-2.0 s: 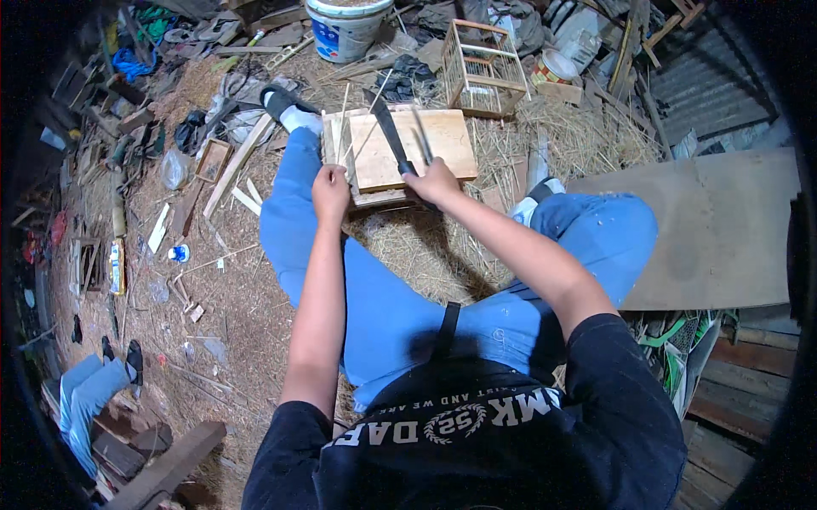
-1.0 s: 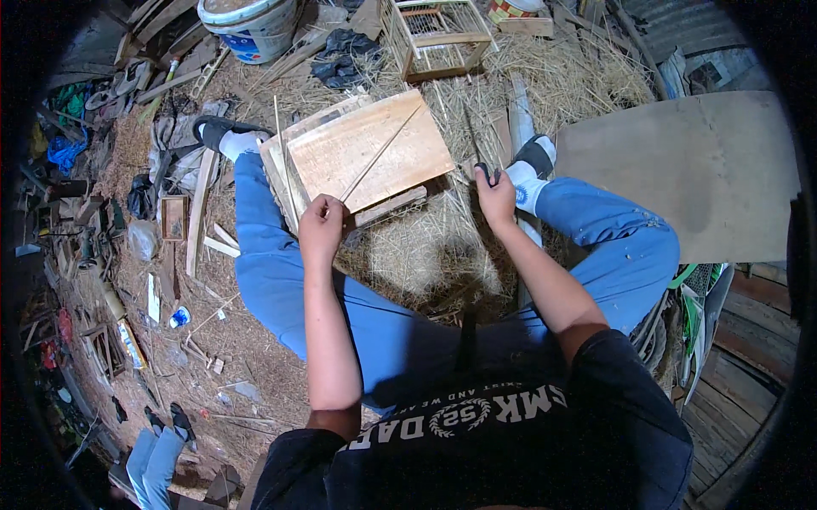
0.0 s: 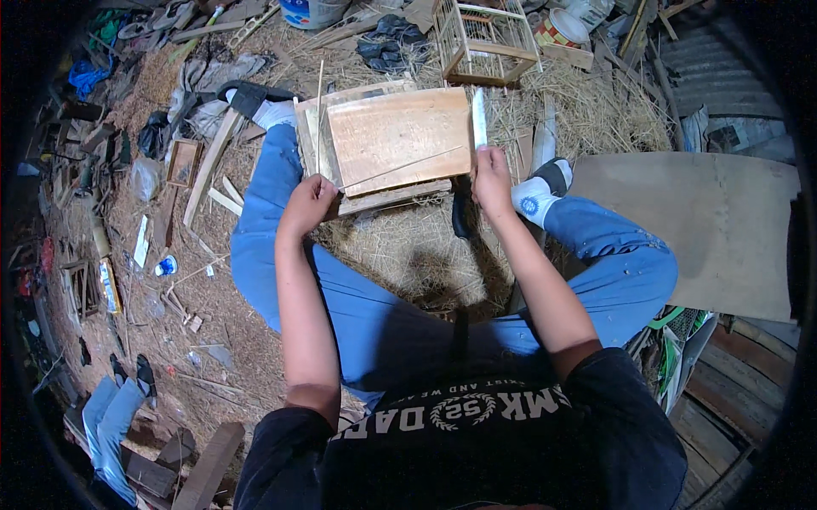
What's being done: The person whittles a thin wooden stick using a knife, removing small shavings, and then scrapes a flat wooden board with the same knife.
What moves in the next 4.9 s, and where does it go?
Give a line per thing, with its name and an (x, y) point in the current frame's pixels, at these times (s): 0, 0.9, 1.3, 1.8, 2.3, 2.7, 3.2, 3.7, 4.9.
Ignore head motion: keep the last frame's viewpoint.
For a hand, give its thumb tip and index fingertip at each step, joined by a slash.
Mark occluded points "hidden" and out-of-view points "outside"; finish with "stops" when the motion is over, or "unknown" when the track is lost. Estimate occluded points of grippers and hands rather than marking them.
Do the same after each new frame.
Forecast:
small knife with shiny blade: (480, 127) (470, 154) (465, 153) (439, 161) (472, 157) (464, 155) (435, 162) (462, 153) (469, 154)
left hand: (334, 187)/(327, 194) (346, 189)/(335, 196) (349, 188)/(336, 197) (347, 188)/(338, 196) (347, 188)/(337, 196) (346, 187)/(337, 195) (344, 183)/(330, 195) (351, 183)/(336, 197) (356, 181)/(340, 196)
right hand: (481, 148)/(475, 158) (471, 171)/(468, 185) (465, 172)/(463, 186) (442, 179)/(440, 192) (464, 175)/(460, 191) (455, 174)/(451, 192) (436, 181)/(436, 198) (463, 172)/(457, 183) (462, 172)/(458, 188)

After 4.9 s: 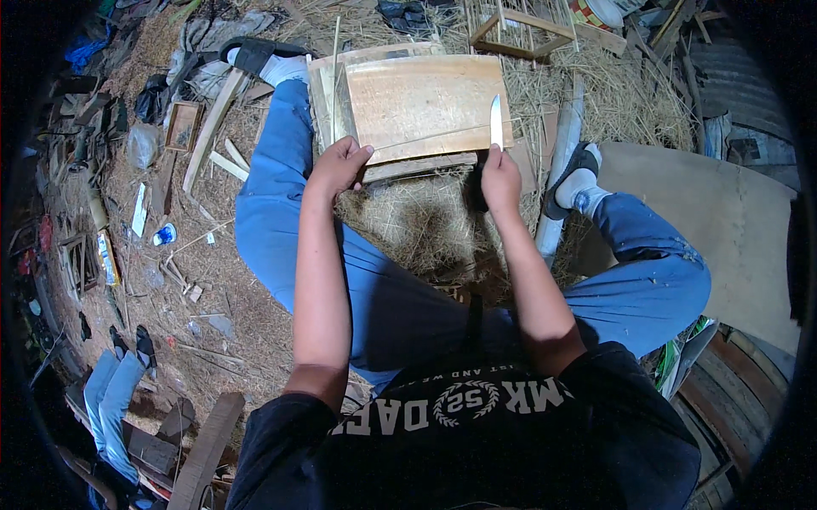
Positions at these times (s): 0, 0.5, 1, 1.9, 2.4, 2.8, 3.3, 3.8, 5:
small knife with shiny blade: (497, 127) (482, 127) (460, 127) (399, 151) (503, 123) (494, 124) (429, 137) (473, 128) (424, 135)
right hand: (488, 146)/(482, 162) (478, 146)/(473, 161) (462, 147)/(459, 164) (413, 167)/(415, 179) (504, 140)/(498, 156) (493, 144)/(488, 156) (432, 156)/(433, 174) (469, 149)/(461, 167) (440, 156)/(438, 171)

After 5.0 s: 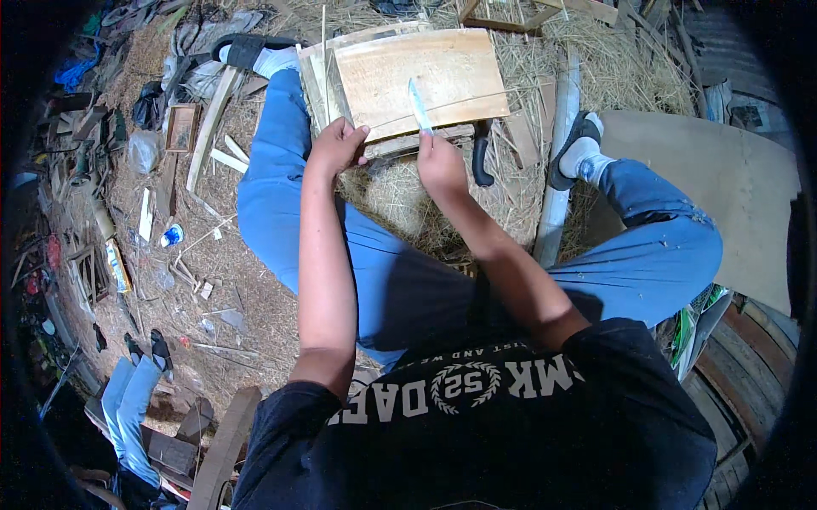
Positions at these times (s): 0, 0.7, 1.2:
small knife with shiny blade: (420, 111) (438, 104) (475, 100)
right hand: (438, 129)/(438, 145) (448, 124)/(446, 142) (475, 119)/(473, 136)

